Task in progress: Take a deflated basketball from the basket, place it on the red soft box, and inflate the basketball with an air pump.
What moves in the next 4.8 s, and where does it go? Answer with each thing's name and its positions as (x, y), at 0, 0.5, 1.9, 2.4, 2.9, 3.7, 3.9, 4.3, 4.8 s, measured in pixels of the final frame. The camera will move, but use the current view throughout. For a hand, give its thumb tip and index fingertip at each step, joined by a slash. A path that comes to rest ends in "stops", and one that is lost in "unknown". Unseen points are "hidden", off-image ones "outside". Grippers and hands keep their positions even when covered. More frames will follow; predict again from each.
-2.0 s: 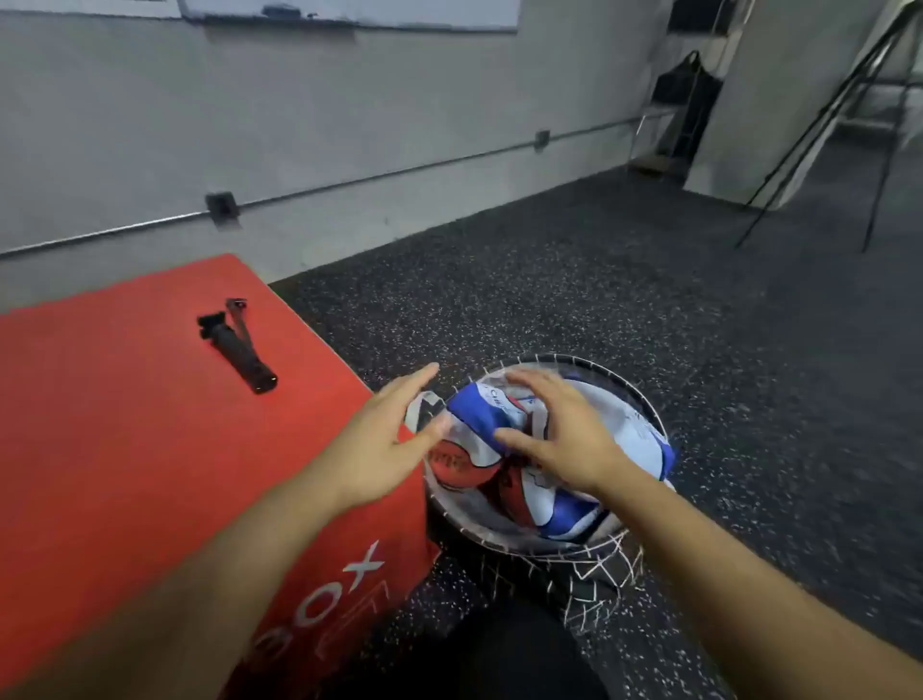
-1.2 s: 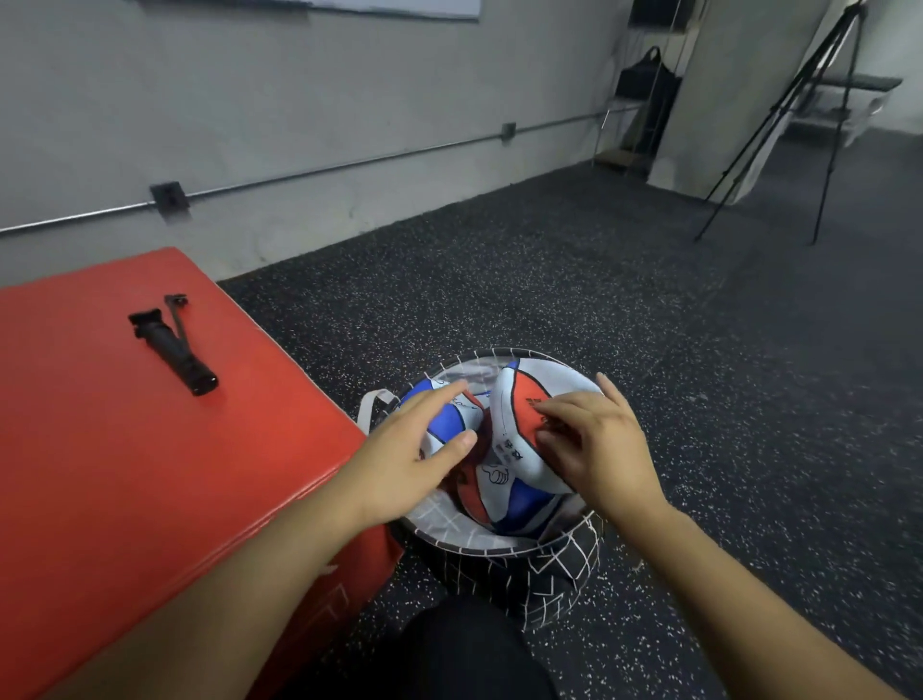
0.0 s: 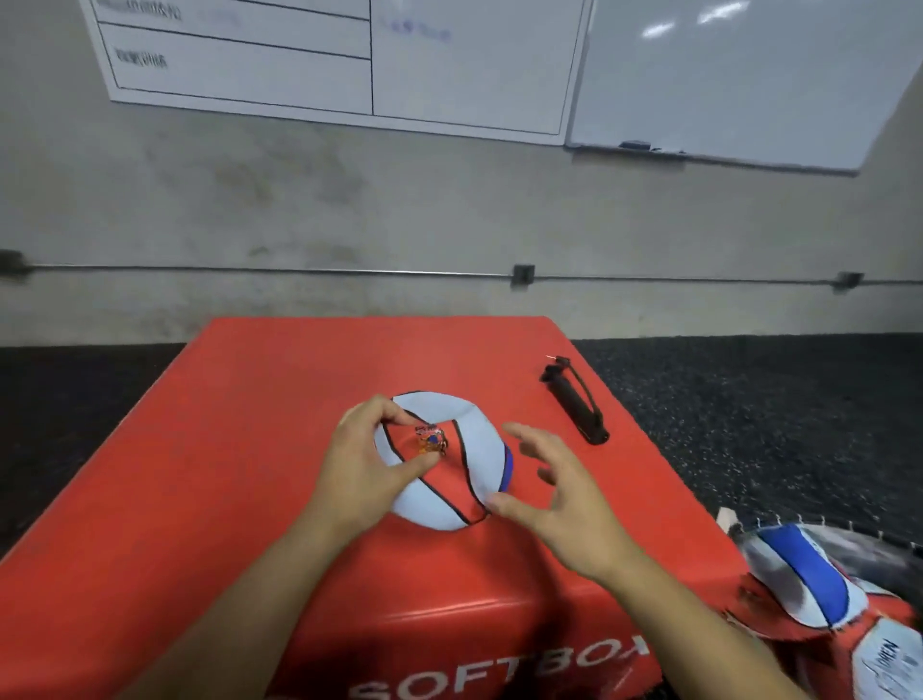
red, white and blue basketball: (444, 459) (424, 424) (422, 438) (436, 446) (428, 444) (417, 417) (425, 418) (427, 422) (402, 440)
black hand air pump with hose: (574, 403) (574, 403) (574, 403) (574, 403) (574, 403) (574, 403) (573, 399) (551, 414) (489, 496)
left hand: (435, 459)/(413, 433) (404, 403)/(389, 389) (412, 460)/(409, 403) (404, 428)/(392, 404) (375, 420)/(399, 399) (438, 478)/(428, 423) (444, 454)/(434, 415) (449, 456)/(431, 417) (426, 473)/(413, 430)
right hand: (484, 501)/(501, 427) (442, 486)/(464, 390) (446, 462)/(465, 395) (473, 453)/(478, 394) (476, 459)/(477, 411) (517, 432)/(522, 395) (568, 422)/(579, 395) (558, 454)/(557, 429) (516, 546)/(501, 524)

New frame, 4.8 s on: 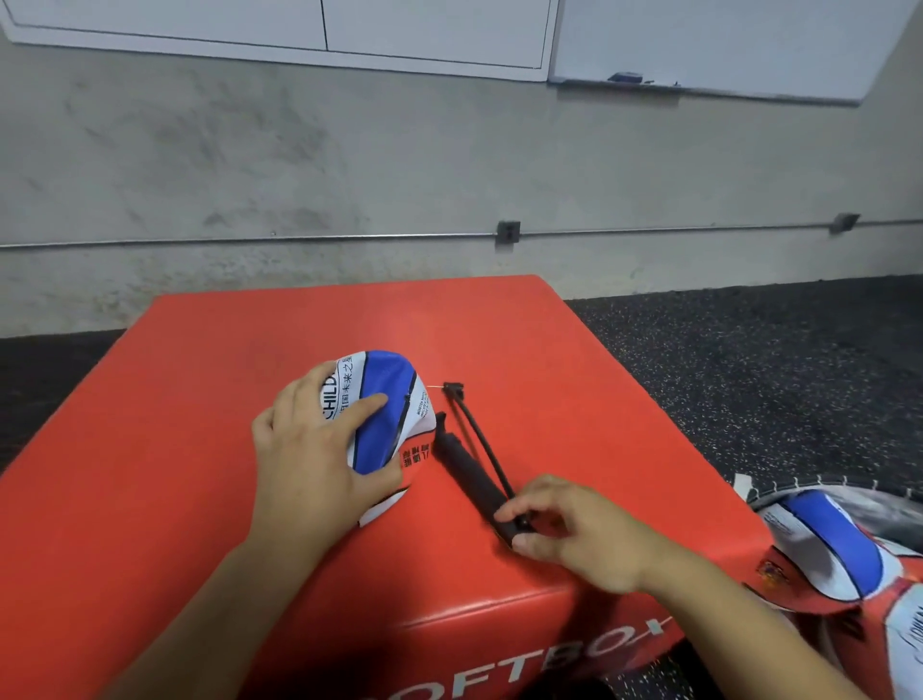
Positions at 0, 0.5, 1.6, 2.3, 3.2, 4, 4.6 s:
black hand air pump with hose: (479, 482) (473, 490) (481, 489) (443, 454) (460, 487) (455, 484) (528, 509)
left hand: (399, 468)/(383, 414) (398, 456)/(369, 408) (402, 473)/(377, 409) (404, 472)/(379, 414) (403, 471)/(373, 432) (416, 473)/(385, 441) (418, 494)/(374, 429)
right hand: (512, 542)/(494, 517) (456, 418)/(465, 400) (421, 390)/(427, 412) (421, 390)/(419, 398) (417, 397)/(408, 379) (421, 423)/(412, 403) (467, 468)/(478, 460)

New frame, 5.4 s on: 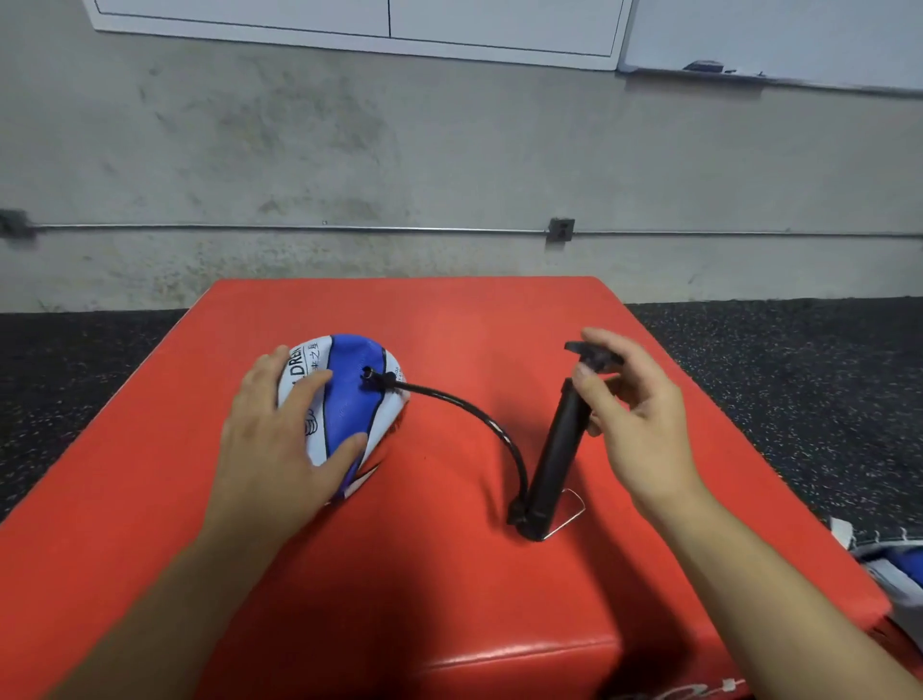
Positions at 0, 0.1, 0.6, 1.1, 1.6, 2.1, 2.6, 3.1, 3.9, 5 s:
black hand air pump with hose: (558, 447) (550, 458) (520, 559) (539, 511) (571, 505) (557, 506) (553, 520) (522, 503) (536, 507) (531, 498)
left hand: (360, 439)/(328, 383) (352, 442)/(322, 387) (556, 553)/(545, 475) (542, 530)/(571, 458) (552, 539)/(579, 466) (555, 535)/(575, 460) (524, 541)/(569, 484) (512, 521)/(536, 459) (519, 529)/(549, 470) (518, 521)/(545, 459)
right hand: (576, 370)/(582, 332) (558, 398)/(563, 359) (534, 463)/(554, 438) (570, 433)/(547, 423) (759, 328)/(710, 320) (605, 429)/(581, 421) (710, 349)/(668, 322) (594, 415)/(566, 396) (715, 374)/(671, 350) (704, 352)/(661, 332)

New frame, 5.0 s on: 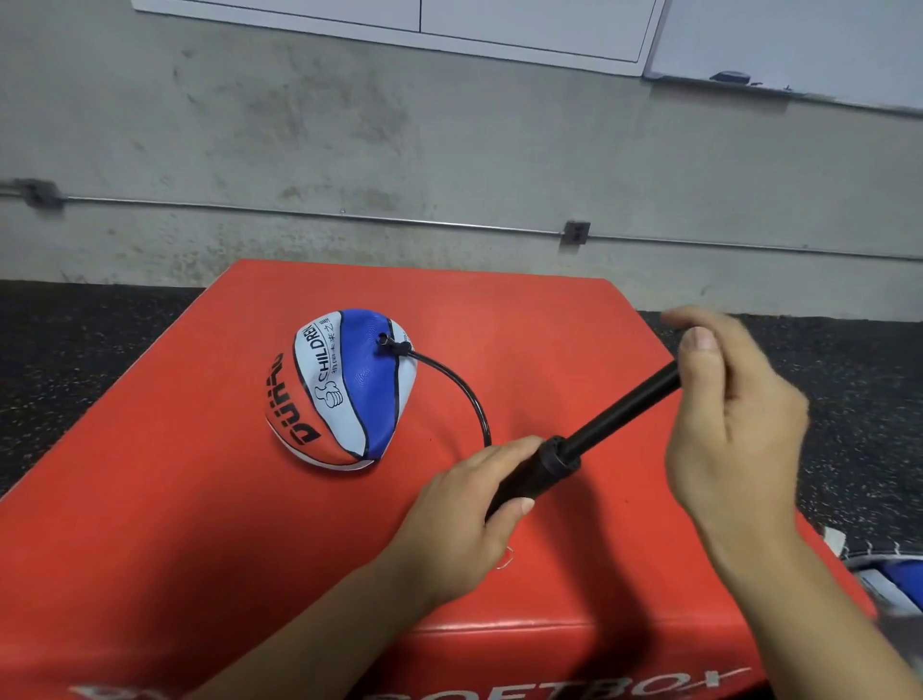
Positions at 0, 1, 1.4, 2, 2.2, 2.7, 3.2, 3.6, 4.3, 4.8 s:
black hand air pump with hose: (534, 476) (541, 472) (525, 472) (565, 485) (575, 486) (546, 477) (569, 489) (547, 486) (566, 492) (552, 482)
left hand: (519, 500)/(549, 443) (525, 497)/(553, 441) (516, 497)/(539, 437) (539, 505)/(571, 450) (544, 512)/(581, 457) (534, 503)/(566, 434) (536, 519)/(576, 452) (531, 516)/(559, 448) (535, 521)/(568, 455) (538, 514)/(554, 451)
right hand: (709, 343)/(669, 324) (745, 324)/(707, 310) (592, 392)/(567, 381) (660, 368)/(636, 350) (752, 333)/(713, 328) (585, 408)/(566, 398) (773, 330)/(727, 315) (603, 408)/(583, 399) (796, 345)/(748, 331) (596, 419)/(577, 407)

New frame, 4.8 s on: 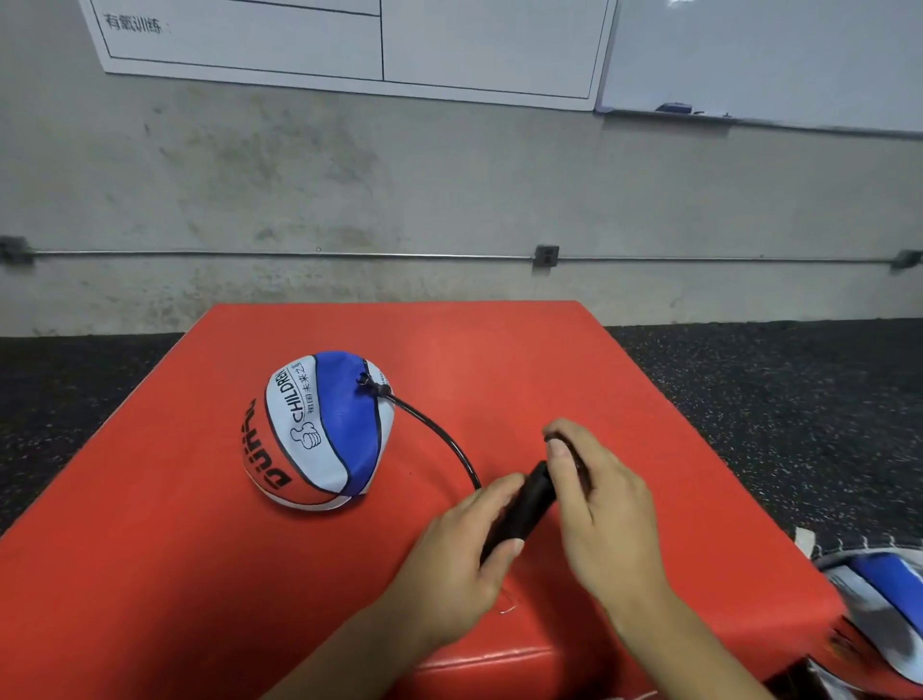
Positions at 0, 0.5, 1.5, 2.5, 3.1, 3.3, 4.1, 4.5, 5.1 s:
black hand air pump with hose: (524, 508) (545, 517) (537, 514) (531, 512) (534, 512) (522, 511) (548, 520) (532, 511) (558, 522)
left hand: (514, 540)/(525, 476) (521, 547)/(548, 485) (515, 545)/(541, 485) (516, 543)/(538, 480) (515, 547)/(537, 481) (512, 542)/(532, 478) (524, 550)/(550, 488) (517, 544)/(539, 481) (531, 552)/(563, 493)
right hand: (557, 444)/(542, 433) (736, 373)/(693, 361) (681, 368)/(648, 360) (583, 438)/(566, 429) (612, 416)/(588, 408) (563, 442)/(544, 431) (704, 393)/(664, 385) (574, 449)/(556, 439) (761, 389)/(714, 381)

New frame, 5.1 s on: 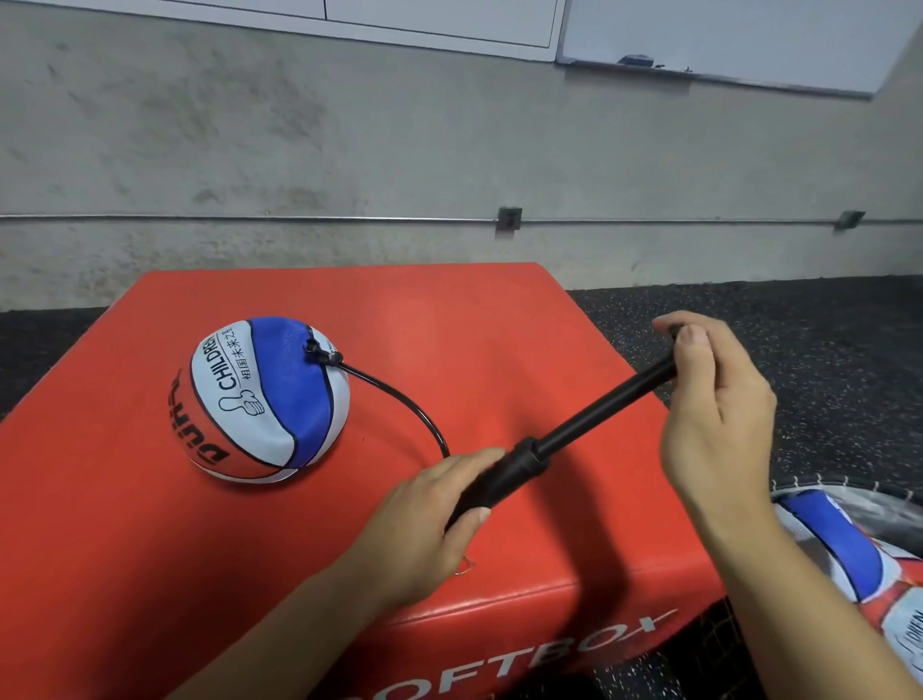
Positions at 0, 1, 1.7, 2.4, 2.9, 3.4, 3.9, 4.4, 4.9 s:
black hand air pump with hose: (503, 478) (494, 473) (481, 468) (494, 473) (475, 467) (490, 471) (474, 471) (492, 469) (482, 467)
left hand: (480, 509)/(511, 450) (476, 504)/(501, 443) (469, 496)/(491, 427) (471, 501)/(498, 436) (470, 499)/(487, 423) (472, 505)/(495, 433) (465, 505)/(483, 428) (474, 502)/(500, 429) (465, 503)/(488, 428)
right hand: (699, 335)/(656, 330) (639, 336)/(606, 332) (526, 397)/(509, 390) (645, 346)/(624, 326) (519, 409)/(511, 382) (675, 317)/(647, 295) (525, 411)/(505, 384) (634, 346)/(612, 320) (586, 358)/(564, 338)

